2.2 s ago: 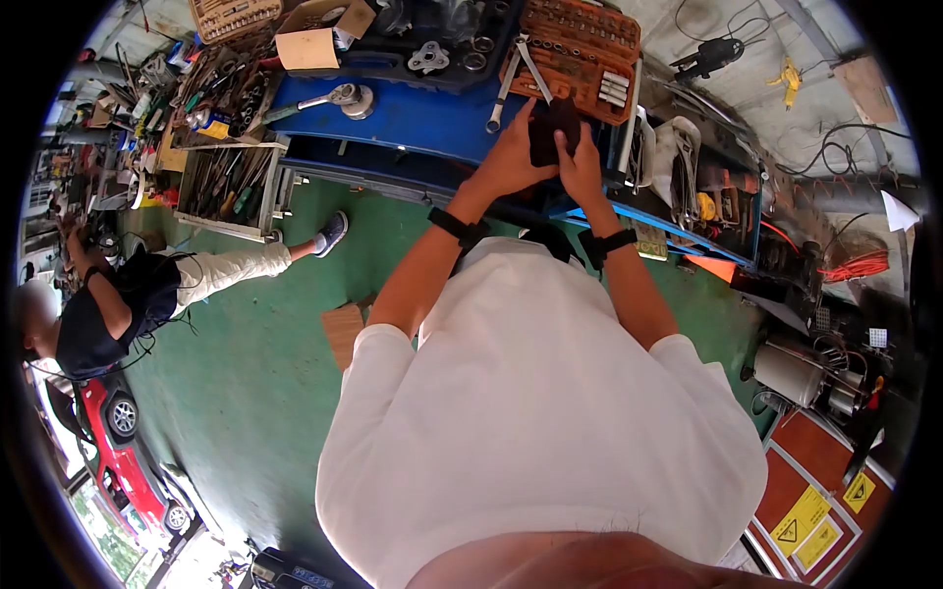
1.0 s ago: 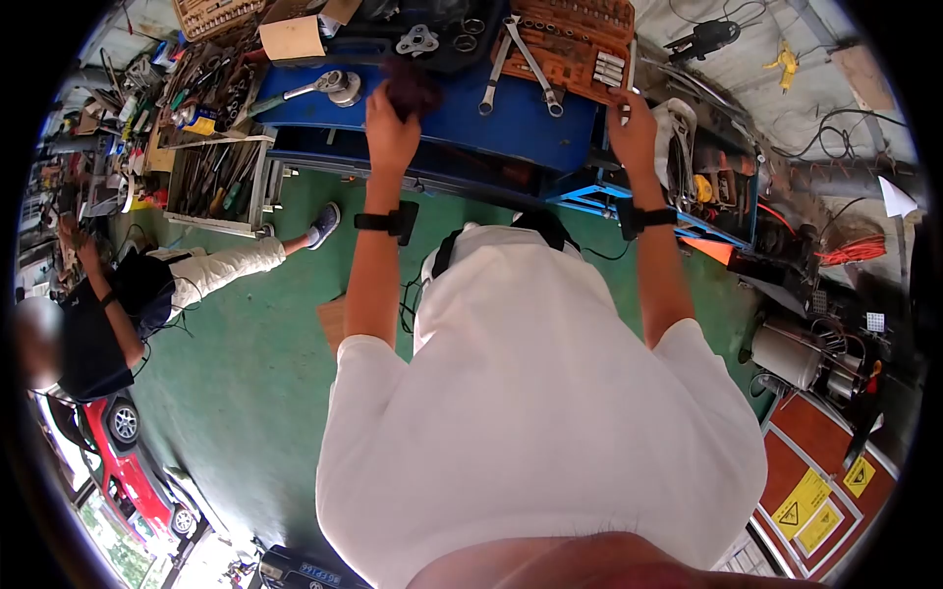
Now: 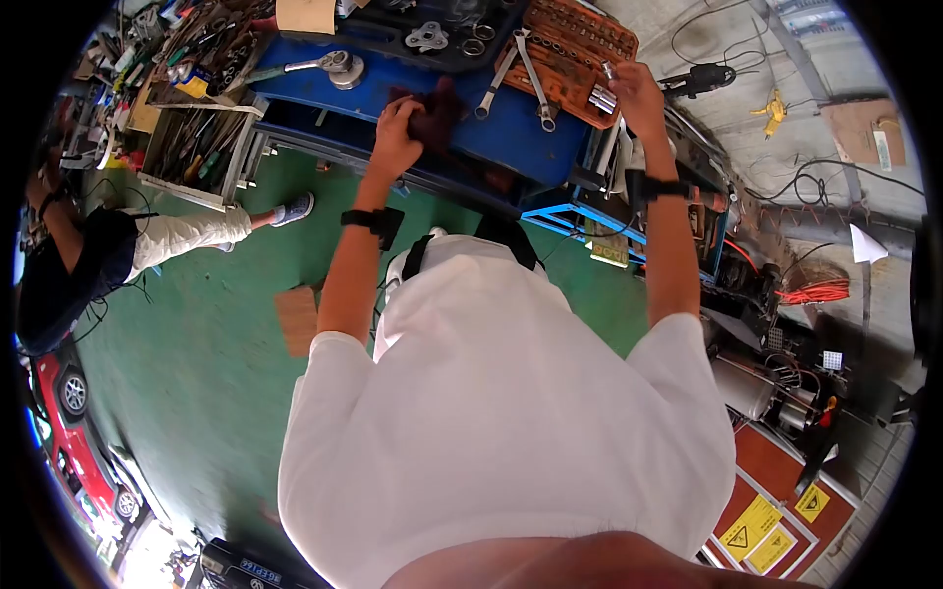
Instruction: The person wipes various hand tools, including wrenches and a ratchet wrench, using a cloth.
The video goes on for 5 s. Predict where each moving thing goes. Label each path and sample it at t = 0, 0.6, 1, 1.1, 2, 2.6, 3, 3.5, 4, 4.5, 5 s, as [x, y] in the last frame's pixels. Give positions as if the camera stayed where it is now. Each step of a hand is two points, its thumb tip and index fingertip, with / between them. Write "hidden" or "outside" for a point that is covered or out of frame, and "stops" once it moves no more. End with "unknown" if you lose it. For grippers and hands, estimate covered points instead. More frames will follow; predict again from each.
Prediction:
dark maroon cloth: [433, 115] [458, 167] [448, 186] [457, 182] [462, 152] [510, 179] [531, 182] [523, 165] [505, 181] [475, 167] [465, 196]
chrome socket: [609, 71] [480, 158] [464, 196] [479, 198] [513, 170] [529, 168] [539, 167] [550, 166] [529, 170] [507, 174] [482, 179]
left hand: [414, 135]/[420, 105] [478, 206]/[488, 134] [450, 187]/[476, 142] [483, 204]/[489, 147] [492, 162]/[486, 129] [515, 200]/[537, 138] [536, 197]/[549, 155] [543, 202]/[537, 140] [501, 155]/[517, 145] [482, 153]/[492, 138] [429, 122]/[492, 168]
right hand: [610, 82]/[618, 68] [505, 171]/[517, 175] [494, 204]/[501, 207] [503, 205]/[510, 206] [501, 183]/[509, 160] [506, 181]/[496, 177] [534, 191]/[518, 182] [537, 177]/[541, 159] [515, 203]/[514, 176] [499, 212]/[492, 177] [477, 200]/[463, 154]

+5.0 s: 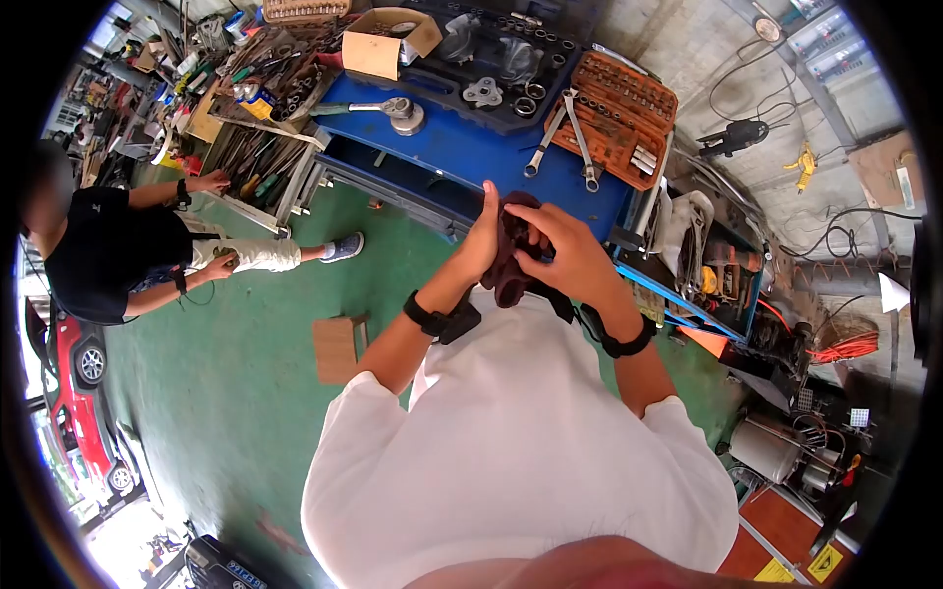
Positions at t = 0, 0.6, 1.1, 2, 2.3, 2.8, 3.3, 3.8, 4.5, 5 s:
dark maroon cloth: [511, 250] [496, 243] [504, 238] [583, 237] [590, 234] [464, 165] [482, 137] stops
chrome socket: [528, 236] [501, 209] [518, 211] [605, 198] [631, 194] hidden hidden hidden [649, 139] [649, 139]
left hand: [483, 179]/[538, 226] [486, 180]/[515, 207] [518, 222]/[518, 200] [593, 236]/[589, 200] [605, 252]/[587, 215] [457, 147]/[440, 131] [494, 160]/[487, 124] [500, 168]/[490, 142] [481, 188]/[492, 157] [486, 172]/[482, 143]
right hand: [522, 254]/[512, 211] [506, 244]/[499, 194] [520, 231]/[513, 199] [594, 233]/[595, 212] [624, 204]/[615, 194] [667, 145]/[671, 135] [641, 141]/[638, 133] [634, 142]/[628, 119] [650, 254]/[637, 135] [625, 157]/[613, 78]

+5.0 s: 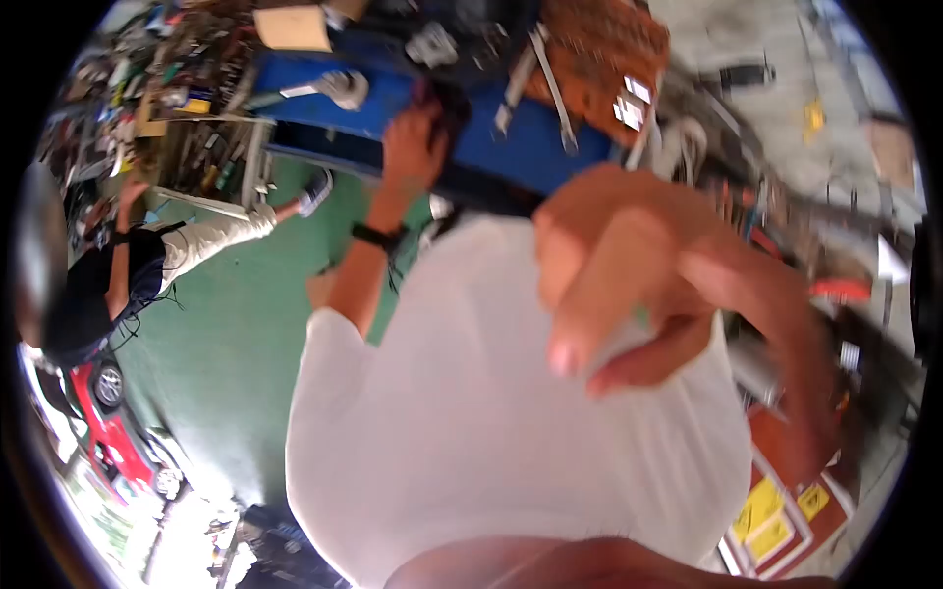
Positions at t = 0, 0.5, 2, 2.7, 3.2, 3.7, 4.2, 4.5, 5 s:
dark maroon cloth: [442, 107] [441, 155] [424, 139] [421, 142] [380, 138] [462, 162] [582, 153] [616, 121] [549, 126]
green-handled ratchet wrench with filter cup: [314, 88] [314, 88] [313, 113] [304, 144] [377, 119] [452, 130] [455, 140] [437, 148] [452, 167]
left hand: [447, 139]/[438, 108] [441, 143]/[440, 114] [294, 144]/[282, 141] [342, 180]/[331, 201] [412, 193]/[393, 210] [452, 218]/[446, 214] [459, 221]/[443, 239] [438, 221]/[429, 233] [414, 217]/[402, 219]
right hand: [578, 345]/[563, 339] [449, 176]/[418, 126] [433, 151]/[408, 127] [435, 154]/[412, 129] [402, 141]/[377, 104] [433, 170]/[435, 124] [640, 194]/[567, 64] [683, 159]/[613, 45] [525, 148]/[521, 73]

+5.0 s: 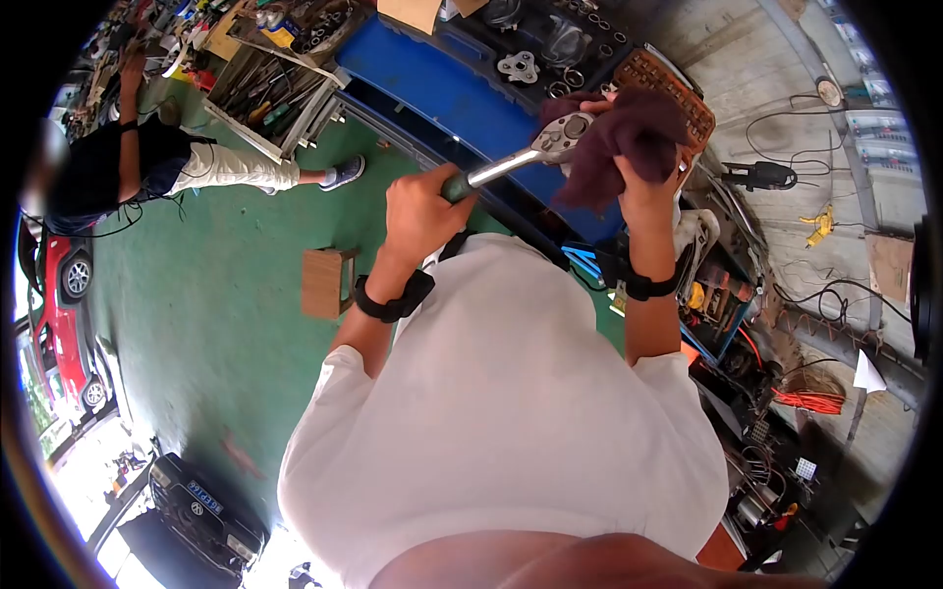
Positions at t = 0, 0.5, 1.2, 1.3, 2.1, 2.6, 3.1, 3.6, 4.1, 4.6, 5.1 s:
dark maroon cloth: [622, 140] [601, 150] [625, 171] [618, 162] [596, 144] [565, 162] [573, 190] [613, 174] [602, 206] [634, 153] [604, 140]
green-handled ratchet wrench with filter cup: [516, 162] [536, 206] [506, 179] [505, 177] [508, 181] [498, 166] [498, 218] [532, 226] [521, 230] [524, 224] [495, 150]
left hand: [470, 190]/[458, 188] [476, 189]/[459, 199] [457, 195]/[445, 195] [457, 199]/[446, 197] [464, 197]/[455, 187] [450, 201]/[441, 195] [443, 163]/[428, 178] [462, 177]/[450, 191] [458, 170]/[446, 189] [460, 168]/[451, 187] [466, 167]/[451, 170]
right hand: [600, 148]/[611, 96] [625, 145]/[570, 110] [640, 188]/[594, 110] [619, 186]/[585, 113] [596, 134]/[549, 116] [536, 172]/[575, 135] [552, 153]/[540, 163] [613, 178]/[606, 130] [614, 217]/[577, 175] [645, 139]/[593, 115] [588, 169]/[600, 107]

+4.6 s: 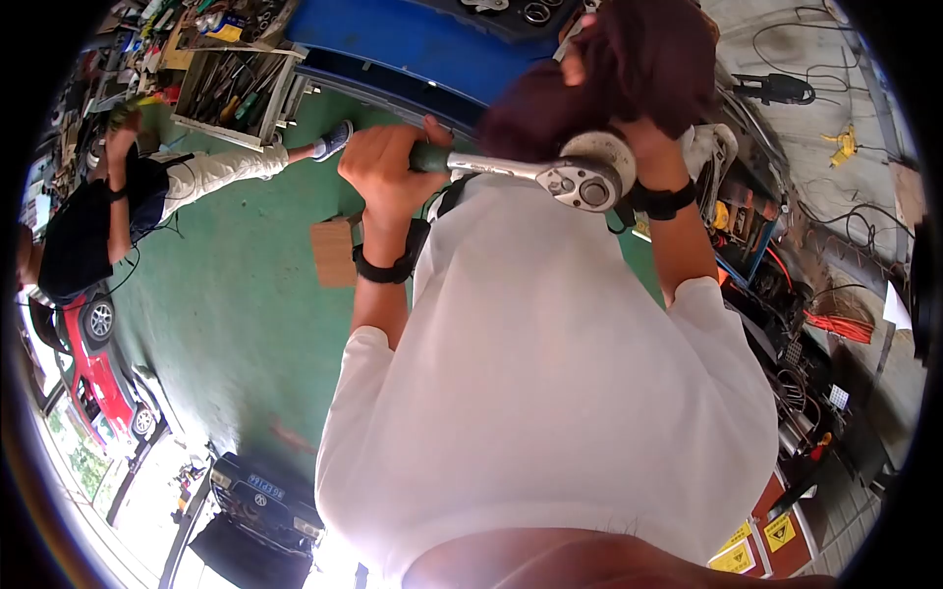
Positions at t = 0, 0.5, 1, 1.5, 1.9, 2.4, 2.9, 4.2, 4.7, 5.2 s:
dark maroon cloth: [634, 71] [595, 59] [600, 44] [616, 53] [607, 50] [623, 59] [645, 84] [693, 156] [684, 190] [662, 174]
green-handled ratchet wrench with filter cup: [516, 169] [471, 89] [501, 92] [506, 92] [508, 90] [522, 97] [541, 113] [614, 185] [636, 229] [628, 227]
left hand: [428, 120]/[422, 143] [441, 115]/[426, 121] [470, 122]/[460, 124] [474, 130]/[463, 135] [481, 125]/[469, 131] [493, 124]/[470, 132] [500, 132]/[481, 130] [574, 171]/[555, 179] [590, 180]/[579, 196] [578, 181]/[567, 195]
right hand: [645, 53]/[575, 31] [581, 95]/[583, 22] [645, 74]/[593, 23] [588, 70]/[600, 21] [612, 67]/[601, 31] [636, 62]/[614, 39] [611, 133]/[626, 100] [677, 187]/[692, 146] [679, 202]/[672, 159] [662, 202]/[640, 151]

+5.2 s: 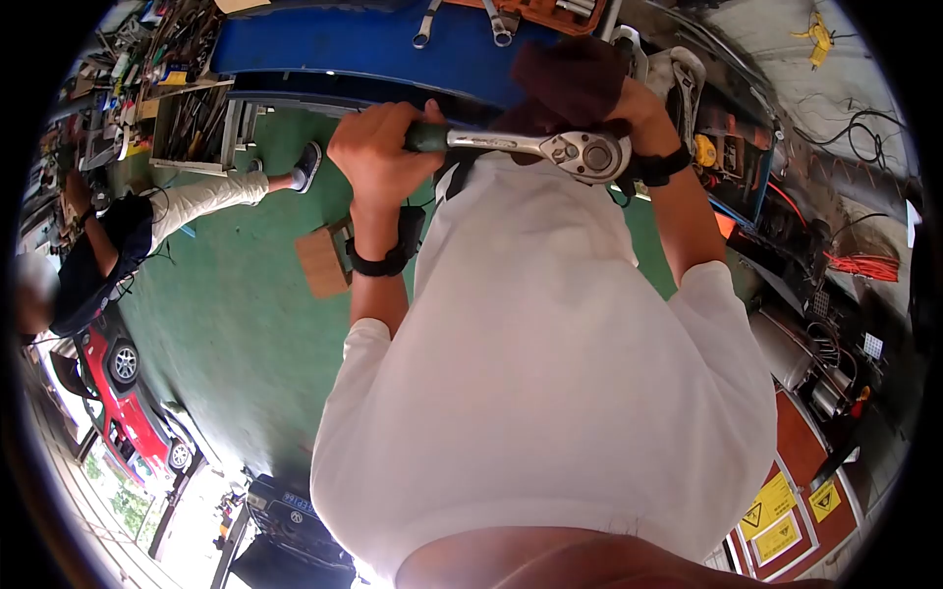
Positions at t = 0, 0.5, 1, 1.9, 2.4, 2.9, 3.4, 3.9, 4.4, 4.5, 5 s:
dark maroon cloth: [569, 82] [567, 75] [611, 43] [605, 42] [620, 66] [612, 54] [625, 65] [609, 68] [608, 76] stops
green-handled ratchet wrench with filter cup: [513, 143] [503, 141] [479, 94] [496, 95] [478, 63] [467, 83] [466, 98] [477, 89] [477, 93] [476, 94] [490, 104]
left hand: [430, 106]/[415, 124] [415, 115]/[402, 137] [427, 104]/[407, 117] [465, 113]/[446, 113] [456, 104]/[436, 116] [437, 110]/[418, 121] [442, 107]/[423, 117] [458, 126]/[447, 125] [450, 125]/[438, 126] [447, 124]/[434, 126] [429, 105]/[410, 122]
right hand: [577, 114]/[538, 67] [578, 95]/[540, 68] [567, 114]/[559, 36] [683, 63]/[615, 33] [633, 100]/[612, 36] [607, 79]/[619, 26] [625, 104]/[580, 25] [613, 102]/[576, 49] [593, 106]/[576, 49] [599, 105]/[579, 58] [582, 108]/[574, 42]

